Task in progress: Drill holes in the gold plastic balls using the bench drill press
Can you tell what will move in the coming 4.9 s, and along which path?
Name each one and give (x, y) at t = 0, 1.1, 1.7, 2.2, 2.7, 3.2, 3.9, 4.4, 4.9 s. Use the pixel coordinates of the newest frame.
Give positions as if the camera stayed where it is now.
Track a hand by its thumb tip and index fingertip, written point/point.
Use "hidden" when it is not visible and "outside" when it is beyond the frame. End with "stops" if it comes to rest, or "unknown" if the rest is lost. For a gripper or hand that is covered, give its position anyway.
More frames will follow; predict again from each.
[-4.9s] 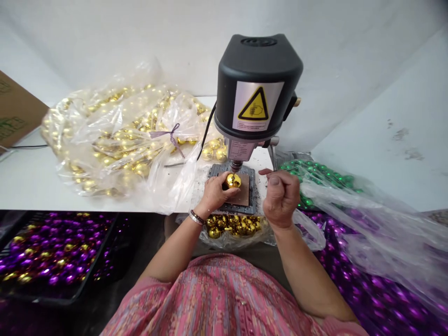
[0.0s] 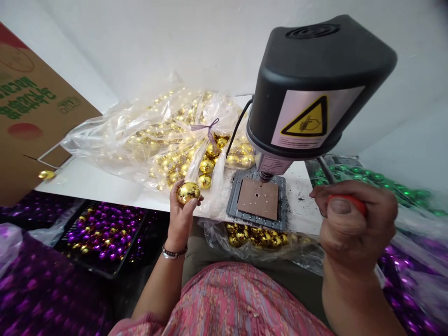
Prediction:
drill press lever with red handle: (344, 202) (343, 202) (345, 202) (346, 201) (343, 201) (324, 199) (349, 192) (343, 192) (339, 193)
gold plastic ball: (188, 193) (236, 191) (248, 189) (256, 190) (259, 190) (259, 191) (247, 221) (244, 247) (244, 247)
gold plastic ball: (204, 182) (204, 182) (204, 182) (204, 182) (204, 182) (204, 182) (204, 182) (206, 180) (215, 184)
left hand: (197, 198)/(184, 180) (237, 187)/(237, 177) (259, 193)/(252, 182) (263, 199)/(261, 183) (263, 200)/(263, 184) (263, 202)/(264, 184) (245, 237)/(252, 213) (208, 183)/(206, 174) (221, 191)/(214, 176)
right hand: (324, 200)/(320, 190) (328, 201)/(321, 189) (329, 200)/(325, 189) (329, 200)/(326, 190) (324, 193)/(322, 195) (309, 200)/(309, 197) (350, 186)/(331, 188) (340, 191)/(328, 188) (334, 193)/(325, 190)

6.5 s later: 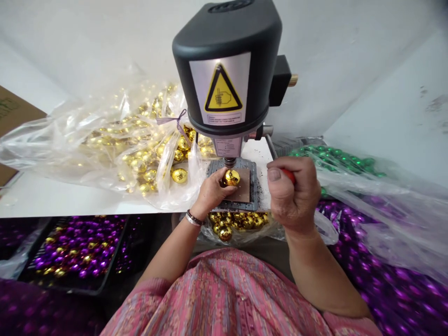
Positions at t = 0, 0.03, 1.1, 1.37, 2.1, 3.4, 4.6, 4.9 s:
drill press lever with red handle: (285, 175) (285, 174) (286, 167) (284, 170) (285, 172) (286, 174) (295, 73) (308, 122)
gold plastic ball: (232, 177) (232, 177) (223, 207) (206, 231) stops
gold plastic ball: (179, 175) (179, 175) (179, 175) (179, 175) (176, 182) (225, 177) (231, 178) (232, 177)
left hand: (235, 186)/(233, 170) (235, 186)/(233, 170) (219, 218)/(221, 197) (185, 185)/(187, 178) (182, 187)/(175, 167) (233, 183)/(228, 172) (235, 185)/(231, 169) (237, 185)/(234, 172)
right hand: (272, 170)/(268, 169) (271, 170)/(268, 170) (277, 163)/(270, 163) (277, 167)/(273, 165) (274, 170)/(271, 166) (273, 172)/(269, 167) (294, 18)/(307, 63) (292, 111)/(294, 133)

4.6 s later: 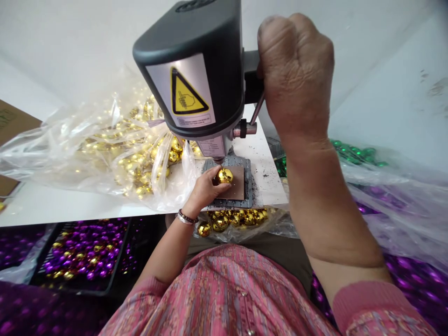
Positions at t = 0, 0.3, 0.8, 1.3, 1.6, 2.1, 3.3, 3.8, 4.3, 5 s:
drill press lever with red handle: (270, 70) (279, 121) (263, 175) (258, 177) (262, 162) (272, 109) hidden (258, 139) (268, 140) (265, 144)
gold plastic ball: (225, 176) (225, 176) (226, 177) (226, 176) (223, 176) (218, 196) hidden hidden hidden hidden
left hand: (229, 183)/(225, 167) (231, 184)/(228, 170) (230, 185)/(227, 168) (230, 185)/(227, 171) (227, 184)/(222, 173) (221, 208)/(218, 192) (210, 261)/(208, 265) (194, 224)/(186, 219) (184, 223)/(186, 224) (231, 208)/(232, 204)
right hand: (262, 13)/(278, 59) (261, 110)/(268, 131) (255, 176)/(247, 169) (254, 181)/(248, 172) (267, 160)/(254, 161) (284, 65)/(278, 103) unknown

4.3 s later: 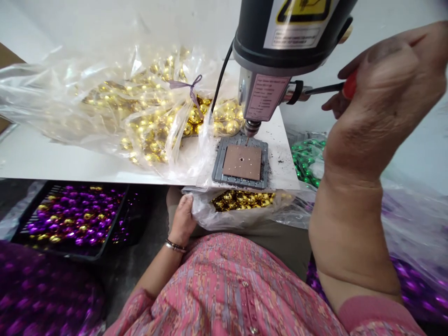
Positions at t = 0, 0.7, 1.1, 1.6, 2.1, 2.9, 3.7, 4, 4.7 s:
drill press lever with red handle: (352, 86) (345, 93) (341, 100) (338, 104) (337, 107) (335, 107) (355, 76) (371, 27) (372, 39)
gold plastic ball: hidden hidden hidden hidden hidden (223, 155) (236, 151) (237, 151) (243, 154)
left hand: (193, 195)/(192, 198) (239, 190)/(240, 186) unknown
right hand: (397, 41)/(367, 78) (381, 58)/(337, 82) (374, 68)/(334, 96) (358, 80)/(329, 100) (343, 92)/(321, 102) (346, 94)/(321, 101) (389, 37)/(343, 80) outside outside/(380, 32)

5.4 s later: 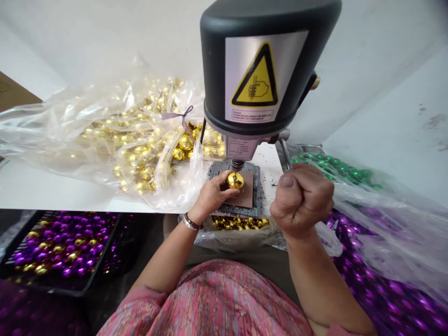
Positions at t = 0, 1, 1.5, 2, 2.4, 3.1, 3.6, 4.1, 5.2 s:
drill press lever with red handle: (293, 177) (313, 147) (312, 157) (319, 160) (316, 160) (324, 163) (330, 79) (325, 78) (291, 179)
gold plastic ball: (235, 181) (223, 231) hidden hidden hidden hidden hidden hidden hidden
gold plastic ball: (186, 142) (186, 142) (186, 142) (187, 143) (189, 183) (228, 183) (228, 180) (232, 179) (235, 181)
left hand: (238, 190)/(235, 173) (222, 243)/(228, 219) (200, 213)/(207, 208) (185, 156)/(181, 148) (186, 181)/(187, 168) (231, 190)/(225, 175) (231, 184)/(228, 176) (235, 187)/(231, 172) (238, 189)/(238, 174)
right hand: (280, 181)/(280, 177) (338, 126)/(310, 144) (322, 140)/(306, 147) (316, 149)/(301, 155) (313, 149)/(298, 155) (314, 150)/(305, 162) (365, 5)/(357, 60) (359, 1)/(355, 52) (280, 186)/(282, 177)

